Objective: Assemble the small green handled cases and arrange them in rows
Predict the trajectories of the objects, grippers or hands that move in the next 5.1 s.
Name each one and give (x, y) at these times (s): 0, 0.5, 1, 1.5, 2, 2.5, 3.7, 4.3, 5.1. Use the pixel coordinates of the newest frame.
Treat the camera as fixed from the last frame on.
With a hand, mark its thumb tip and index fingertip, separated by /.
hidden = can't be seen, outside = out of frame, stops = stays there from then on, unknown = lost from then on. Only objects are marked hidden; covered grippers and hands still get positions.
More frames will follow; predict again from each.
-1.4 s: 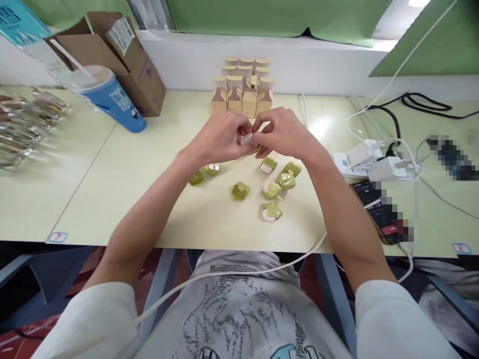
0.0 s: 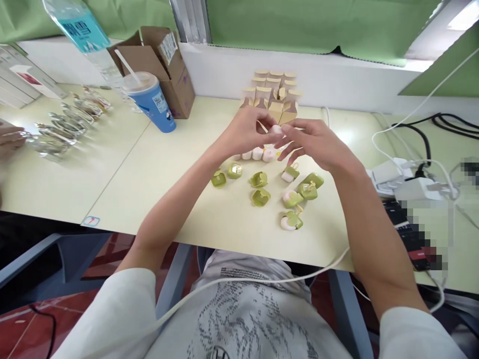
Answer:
green handled case shell: (291, 172) (291, 172) (291, 172) (291, 172) (291, 172) (296, 139) (290, 153) (289, 145) (287, 134)
pale pink case insert: (275, 132) (286, 150) (279, 157) stops
pale pink case insert: (287, 177) (287, 177) (287, 177) (287, 177) (287, 177) (285, 142) (279, 150) (275, 144) (270, 123)
left hand: (284, 139)/(276, 135) (265, 127)/(261, 134) (266, 131)/(260, 137) (263, 134)/(263, 140) (266, 138)/(264, 142) (286, 153)/(280, 143) (284, 160)/(272, 150) (281, 153)/(274, 148) (287, 112)/(269, 123)
right hand: (273, 126)/(277, 138) (288, 153)/(282, 151) (284, 156)/(278, 155) (284, 157)/(278, 155) (288, 160)/(288, 156) (284, 150)/(285, 135) (277, 147)/(280, 149) (284, 143)/(281, 151) (275, 150)/(284, 132)

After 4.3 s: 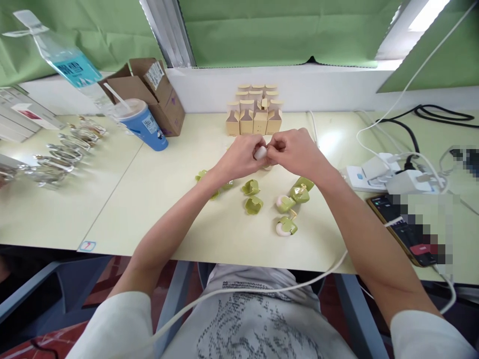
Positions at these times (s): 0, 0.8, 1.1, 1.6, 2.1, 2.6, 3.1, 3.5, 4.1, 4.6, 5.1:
green handled case shell: (272, 152) (268, 142) (236, 190) stops
pale pink case insert: (260, 153) (253, 134) (235, 119) (249, 130) (285, 159) (280, 163) stops
left hand: (268, 161)/(259, 156) (266, 122)/(253, 133) (253, 120)/(240, 114) (259, 142)/(250, 120) (255, 136)/(253, 113) (252, 141)/(260, 121) (254, 143)/(262, 124) (256, 144)/(263, 133) (269, 174)/(272, 180) (271, 180)/(275, 179) (272, 180)/(278, 178)
right hand: (269, 151)/(267, 158) (260, 159)/(267, 141) (233, 198)/(233, 186) (254, 140)/(260, 146) (292, 163)/(285, 157) (285, 162)/(279, 158) (283, 165)/(279, 160) (299, 168)/(305, 168) (299, 180)/(306, 178) (299, 173)/(298, 168) (302, 180)/(303, 174)

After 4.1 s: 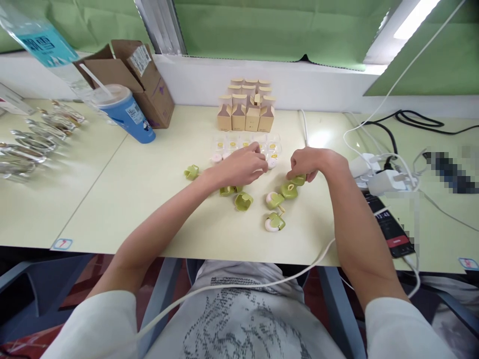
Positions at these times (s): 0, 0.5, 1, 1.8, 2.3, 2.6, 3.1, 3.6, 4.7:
green handled case shell: (297, 179) (297, 173) (299, 176) (265, 134) (269, 135) (272, 135) (269, 151) (253, 190) (253, 190)
pale pink case insert: hidden hidden hidden (259, 140) (267, 141) (264, 135) (243, 109) (253, 125) (282, 160)
left hand: (259, 170)/(262, 176) (261, 176)/(265, 175) (262, 176)/(268, 174) (264, 143)/(263, 133) (270, 145)/(268, 138) (271, 140)/(266, 133) (254, 106)/(244, 107) (261, 137)/(250, 123) (255, 138)/(256, 132)
right hand: (288, 177)/(295, 175) (288, 169)/(287, 165) (291, 177)/(292, 172) (262, 144)/(255, 123) (265, 140)/(258, 117) (261, 128)/(263, 117) (257, 158)/(258, 147) (257, 143)/(260, 149) (281, 166)/(282, 147)

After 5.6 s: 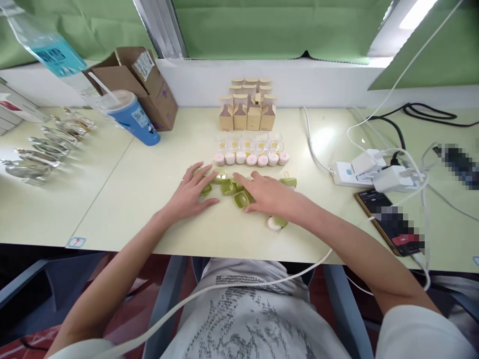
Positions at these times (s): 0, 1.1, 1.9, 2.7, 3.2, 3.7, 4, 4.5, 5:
green handled case shell: hidden hidden hidden (234, 196) (206, 182) (207, 186) (209, 189) (194, 184) (194, 184)
green handled case shell: (242, 198) (210, 201) (208, 203) (209, 202) (209, 202) (209, 202) (209, 202) (209, 202) (222, 206)
green handled case shell: (205, 188) (195, 208) (201, 208) stops
green handled case shell: (194, 171) (194, 171) (194, 171) (186, 182) (189, 187) (189, 189) stops
left hand: (217, 198)/(219, 173) (194, 215)/(194, 205) (204, 215)/(201, 211) (193, 187)/(195, 176) (192, 193)/(193, 182) (197, 193)/(188, 185) (199, 195)/(193, 185) (201, 186)/(201, 177) (233, 216)/(245, 189)
right hand: (247, 210)/(233, 174) (214, 206)/(213, 198) (219, 199)/(216, 200) (238, 201)/(228, 191) (208, 183)/(201, 177) (212, 190)/(201, 179) (207, 186)/(201, 179) (233, 191)/(226, 185) (265, 184)/(260, 179)

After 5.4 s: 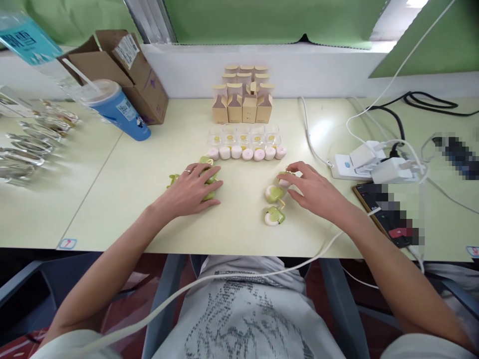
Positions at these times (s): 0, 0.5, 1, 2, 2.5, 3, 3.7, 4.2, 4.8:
green handled case shell: (219, 184) (209, 182) (199, 179) stops
green handled case shell: (287, 178) (297, 164) (250, 158) (240, 167) (177, 158) (185, 166) stops
green handled case shell: (275, 214) (275, 214) (275, 214) (275, 214) (275, 214) (275, 214) (279, 216) (276, 210) (251, 161)
green handled case shell: (210, 194) hidden hidden (199, 196) stops
pale pink case insert: (284, 182) (289, 166) (244, 158) (202, 133) (130, 119) (204, 140) (289, 163) (282, 162) hidden
pale pink case insert: (269, 218) (269, 218) (269, 218) (269, 218) (269, 218) (269, 218) hidden hidden (244, 169)
left hand: (219, 199)/(221, 188) (246, 183)/(259, 171) (245, 163)/(249, 151) (194, 131)/(197, 123) (124, 109)/(127, 107) unknown
right hand: (293, 188)/(277, 180) (291, 174)/(283, 158) (250, 158)/(240, 151) (227, 176)/(228, 158) (173, 167)/(172, 153) (178, 121)/(191, 135) (285, 166)/(290, 156) (280, 160)/(290, 151) (246, 172)/(247, 150)

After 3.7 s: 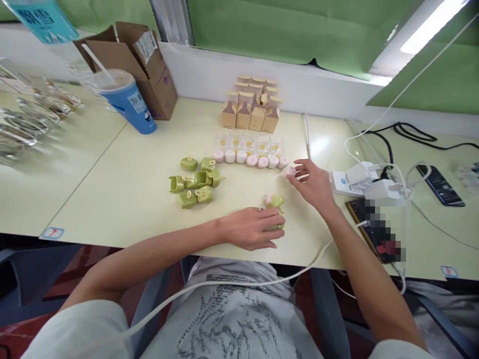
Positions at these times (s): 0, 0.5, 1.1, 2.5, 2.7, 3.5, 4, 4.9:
green handled case shell: (276, 200) (276, 200) (276, 200) (276, 200) (276, 200) (276, 200) (276, 200) (289, 197)
green handled case shell: (278, 221) (274, 215) (257, 166) (260, 172) (261, 171) (190, 144) (200, 152) (200, 152)
pale pink case insert: hidden hidden (253, 172) (251, 171) (246, 162) (257, 171) (262, 175) (278, 170)
pale pink case insert: (269, 199) (269, 199) (269, 199) (269, 199) (269, 199) (269, 199) (269, 199) (281, 194)
left hand: (280, 246)/(278, 232) (271, 228)/(277, 223) (255, 179)/(261, 159) (258, 177)/(256, 165) (244, 164)/(246, 154) unknown
right hand: (287, 174)/(291, 165) (283, 168)/(293, 160) (253, 175)/(255, 155) (262, 170)/(260, 165) (263, 171)/(267, 164) (197, 149)/(190, 147) (283, 152)/(274, 154) (281, 203)/(281, 188)

